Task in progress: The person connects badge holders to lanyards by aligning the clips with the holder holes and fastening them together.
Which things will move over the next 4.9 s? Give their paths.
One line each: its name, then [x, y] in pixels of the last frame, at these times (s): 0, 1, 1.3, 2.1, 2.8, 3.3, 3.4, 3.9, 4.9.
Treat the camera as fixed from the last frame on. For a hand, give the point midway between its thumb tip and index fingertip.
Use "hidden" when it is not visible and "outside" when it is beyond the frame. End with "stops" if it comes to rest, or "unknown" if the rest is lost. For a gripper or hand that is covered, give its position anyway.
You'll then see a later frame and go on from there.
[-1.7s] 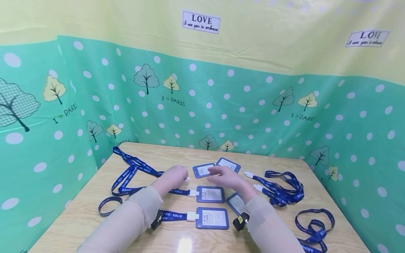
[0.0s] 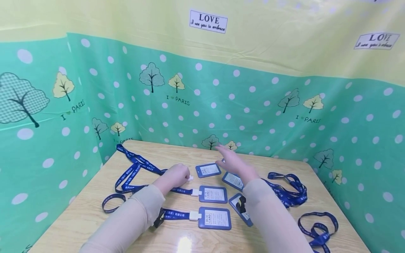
right hand: [213, 155] [208, 176] [208, 179] [208, 183] [207, 177] [208, 178] stops

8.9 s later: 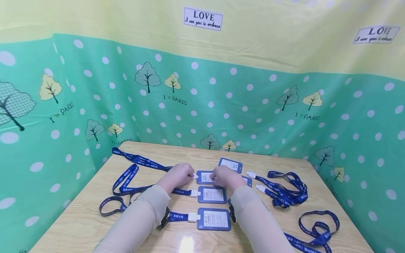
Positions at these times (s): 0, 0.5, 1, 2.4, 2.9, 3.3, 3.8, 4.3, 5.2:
left hand: [190, 180] [190, 180] [191, 180] [192, 180] [192, 180] [192, 180] [192, 181] [192, 180] [199, 162]
right hand: [209, 183] [209, 183] [209, 183] [209, 183] [209, 183] [209, 183] [209, 183] [209, 182] [223, 157]

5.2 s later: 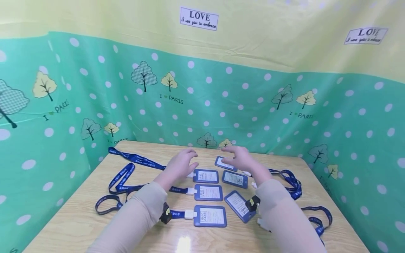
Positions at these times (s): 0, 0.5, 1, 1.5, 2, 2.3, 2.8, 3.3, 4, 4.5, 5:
left hand: [195, 160] [201, 151] [216, 157] [225, 167] [229, 180] [232, 187] [233, 198] [233, 209] [231, 218] [233, 219] [238, 218]
right hand: [219, 155] [236, 147] [251, 152] [253, 163] [255, 177] [254, 186] [256, 201] [260, 220] [260, 231] [261, 229] [266, 226]

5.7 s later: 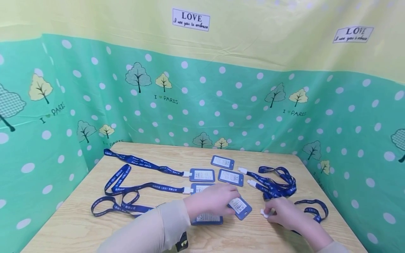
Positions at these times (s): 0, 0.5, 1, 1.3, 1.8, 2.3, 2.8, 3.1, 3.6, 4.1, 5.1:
blue badge holder: [237, 204] [237, 204] [238, 205] [238, 205] [239, 207] [241, 209] [242, 211] [241, 213] stops
left hand: [237, 208] [235, 202] [233, 205] [233, 208] [234, 210] [237, 216] [236, 220] stops

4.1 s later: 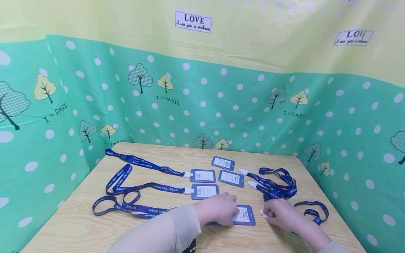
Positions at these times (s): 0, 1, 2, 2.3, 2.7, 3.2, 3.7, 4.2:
blue lanyard with white clip: [308, 216] [306, 214] [303, 211] stops
right hand: [264, 221] [264, 222] [259, 222] stops

